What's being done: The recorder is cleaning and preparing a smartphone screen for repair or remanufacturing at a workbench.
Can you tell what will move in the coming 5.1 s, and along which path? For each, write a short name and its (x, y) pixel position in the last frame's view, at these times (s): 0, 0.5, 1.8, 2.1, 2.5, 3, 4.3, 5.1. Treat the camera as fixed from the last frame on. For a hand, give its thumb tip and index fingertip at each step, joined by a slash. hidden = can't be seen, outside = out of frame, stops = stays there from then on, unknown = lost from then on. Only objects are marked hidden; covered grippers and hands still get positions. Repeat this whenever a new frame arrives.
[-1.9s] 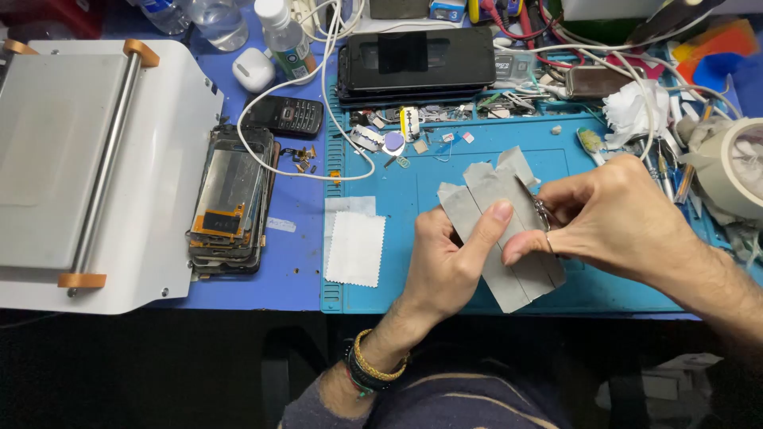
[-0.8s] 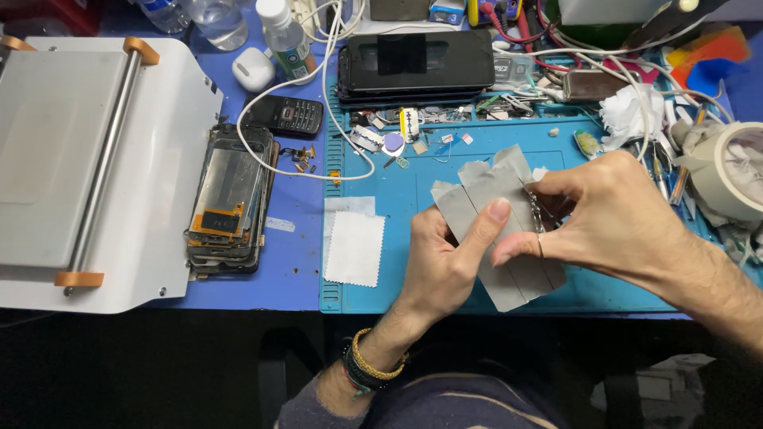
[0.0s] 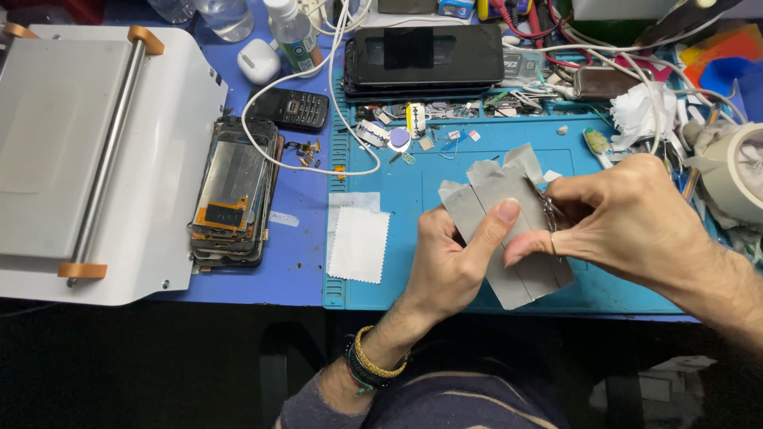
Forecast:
phone screen covered in masking tape: (507, 230) (510, 230) (496, 231) (495, 232) (472, 243) (460, 238) (478, 224) (494, 225)
small metal scissors: (550, 212) (549, 212) (578, 211) (627, 189) (600, 209) (579, 167) (569, 181) (642, 156)
left hand: (510, 210)/(518, 227) (513, 215)/(521, 226) (494, 204)/(508, 210) (492, 204)/(508, 209) (459, 194)/(495, 203) (447, 191)/(507, 164) (457, 168)/(487, 158) (487, 194)/(439, 139)
right hand: (509, 256)/(571, 220) (506, 254)/(553, 209) (535, 238)/(555, 221) (563, 190)/(572, 174) (531, 205)/(540, 184) (516, 168)/(515, 150) (517, 179)/(508, 143) (569, 163)/(564, 145)

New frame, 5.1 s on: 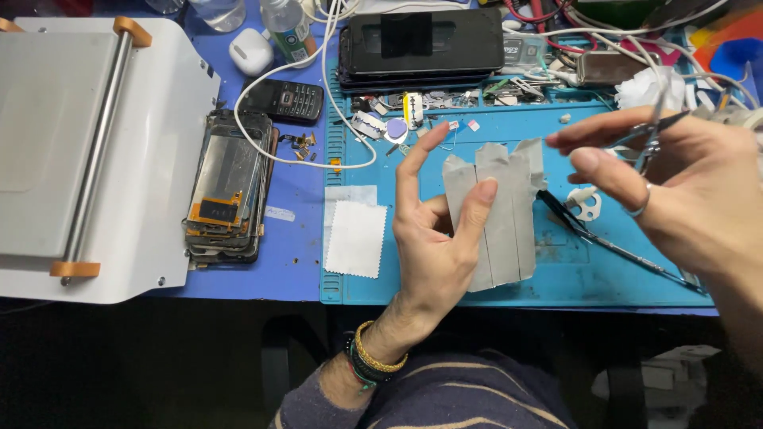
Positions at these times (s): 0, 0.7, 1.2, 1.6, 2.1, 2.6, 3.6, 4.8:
phone screen covered in masking tape: (495, 219) (515, 213) (544, 220) (558, 215) (588, 231) (582, 234) (571, 222) (563, 216)
small metal scissors: (651, 145) (584, 181) (635, 204) (661, 198) (655, 202) (668, 204) (648, 176) (631, 183)
left hand: (487, 187)/(436, 129) (515, 204)/(505, 153) (551, 176)/(566, 171) (561, 186)/(574, 179) (580, 207)/(588, 177) (569, 223)/(557, 165) (540, 199)/(541, 185) (547, 188)/(539, 177)
right hand: (573, 154)/(568, 134) (543, 170)/(547, 150) (578, 189)/(593, 171) (593, 190)/(609, 181) (601, 191)/(604, 177) (602, 194)/(612, 178) (578, 186)/(593, 164) (570, 181)/(588, 157)

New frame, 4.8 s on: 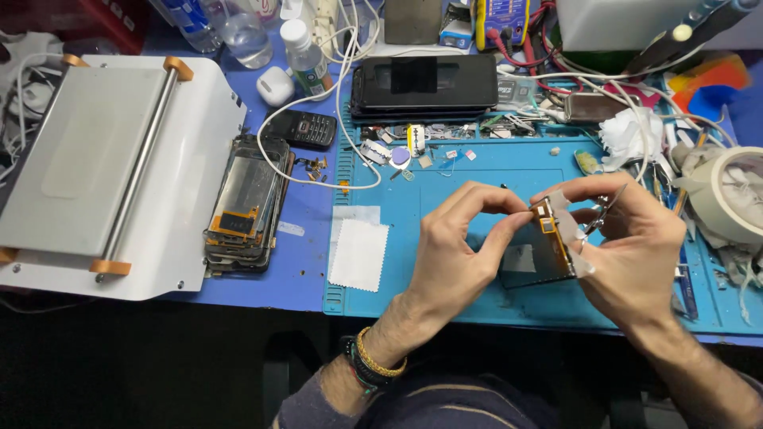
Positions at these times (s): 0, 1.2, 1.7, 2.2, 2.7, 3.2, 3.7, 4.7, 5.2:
phone screen covered in masking tape: (540, 244) (480, 237) (488, 254) (485, 254) (485, 253) (485, 245) (494, 246) (503, 250) (488, 236)
small metal scissors: (600, 217) (537, 221) (588, 203) (570, 226) (571, 228) (537, 261) (530, 239) (540, 239) (538, 247)
left hand: (523, 218)/(516, 209) (491, 234)/(477, 182) (503, 230)/(485, 178) (503, 230)/(469, 175) (502, 226)/(468, 181) (498, 220)/(465, 183) (497, 220)/(472, 182) (502, 230)/(484, 194) (485, 222)/(461, 188)
right hand: (547, 213)/(562, 193) (499, 212)/(531, 162) (537, 208)/(547, 188) (523, 234)/(530, 204) (532, 233)/(538, 208) (499, 294)/(549, 271) (489, 272)/(545, 244) (498, 276)/(562, 243) (499, 289)/(560, 248)

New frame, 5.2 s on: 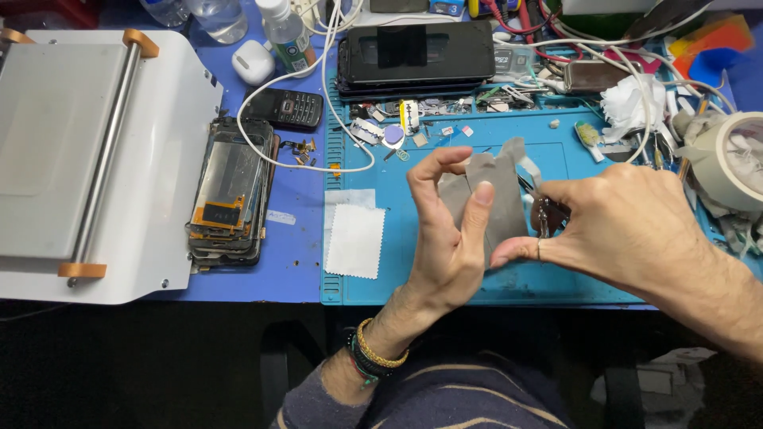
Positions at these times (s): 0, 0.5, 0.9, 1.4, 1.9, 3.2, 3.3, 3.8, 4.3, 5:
phone screen covered in masking tape: (491, 209) (507, 229) (514, 231) (512, 234) (513, 240) (516, 247) (516, 248) (520, 251) (521, 253) (510, 238)
small metal scissors: (542, 217) (545, 208) (551, 206) (558, 212) (564, 216) (587, 217) (587, 217) (600, 214) (615, 215) (599, 240)
left hand: (488, 194)/(461, 158) (506, 209)/(485, 162) (509, 212)/(491, 166) (508, 213)/(487, 162) (512, 216)/(492, 166) (527, 219)/(503, 156) (529, 219)/(504, 157) (533, 224)/(507, 158) (532, 226)/(505, 157) (522, 207)/(488, 144)
right hand: (502, 263)/(565, 217) (504, 253)/(561, 210) (511, 247)/(574, 218) (512, 260)/(577, 221) (538, 258)/(564, 167) (581, 277)/(584, 207) (582, 278)/(583, 204) (603, 269)/(640, 225) (617, 282)/(614, 201) (601, 306)/(628, 249)

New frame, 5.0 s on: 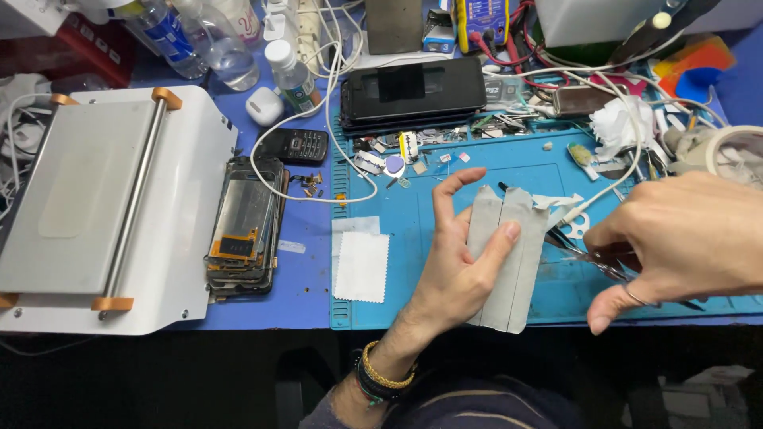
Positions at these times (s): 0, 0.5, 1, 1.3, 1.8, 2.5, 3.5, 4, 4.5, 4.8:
phone screen covered in masking tape: (505, 261) (513, 268) (521, 276) (523, 278) (520, 277) (521, 273) (521, 281) stops
small metal scissors: (596, 261) (601, 232) (591, 237) (586, 238) (587, 224) (598, 234) (585, 236) (576, 235) (577, 231) (580, 229)
left hand: (514, 231)/(480, 172) (523, 236)/(488, 178) (532, 248)/(501, 185) (534, 250)/(501, 185) (530, 246)/(496, 185) (532, 247)/(505, 185) (539, 255)/(540, 225) (538, 252)/(538, 216) stops
right hand: (602, 327)/(627, 269) (609, 298)/(593, 222) (601, 296)/(604, 228) (604, 293)/(606, 226) (604, 269)/(625, 228) (607, 300)/(645, 246) (593, 302)/(619, 242) (581, 294)/(592, 231) (589, 295)/(594, 237) (594, 287)/(604, 238)

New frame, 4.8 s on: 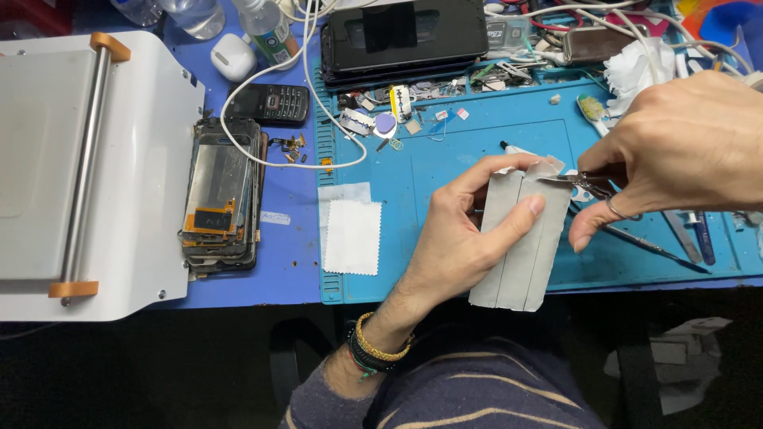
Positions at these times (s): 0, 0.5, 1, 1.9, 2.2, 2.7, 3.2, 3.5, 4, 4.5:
phone screen covered in masking tape: (520, 240) (521, 242) (524, 250) (530, 259) (528, 255) (526, 252) (522, 244) (520, 241) (521, 241) (527, 252)
small metal scissors: (584, 181) (579, 185) (576, 187) (580, 196) (578, 191) (579, 190) (564, 189) (556, 188) (567, 182) (564, 190)
left hand: (539, 206)/(540, 167) (543, 209)/(547, 176) (546, 216)/(553, 184) (553, 225)/(566, 188) (550, 220)/(564, 182) (549, 222)/(558, 173) (548, 219)/(544, 153) (546, 216)/(498, 110) (548, 217)/(486, 106) (556, 232)/(507, 115)
right hand: (597, 243)/(609, 191) (595, 252)/(630, 194) (592, 255)/(603, 189) (600, 261)/(592, 185) (603, 253)/(602, 190) (599, 250)/(615, 193) (574, 260)/(590, 182) (563, 257)/(573, 181) (579, 244)/(612, 191) (583, 260)/(581, 183)

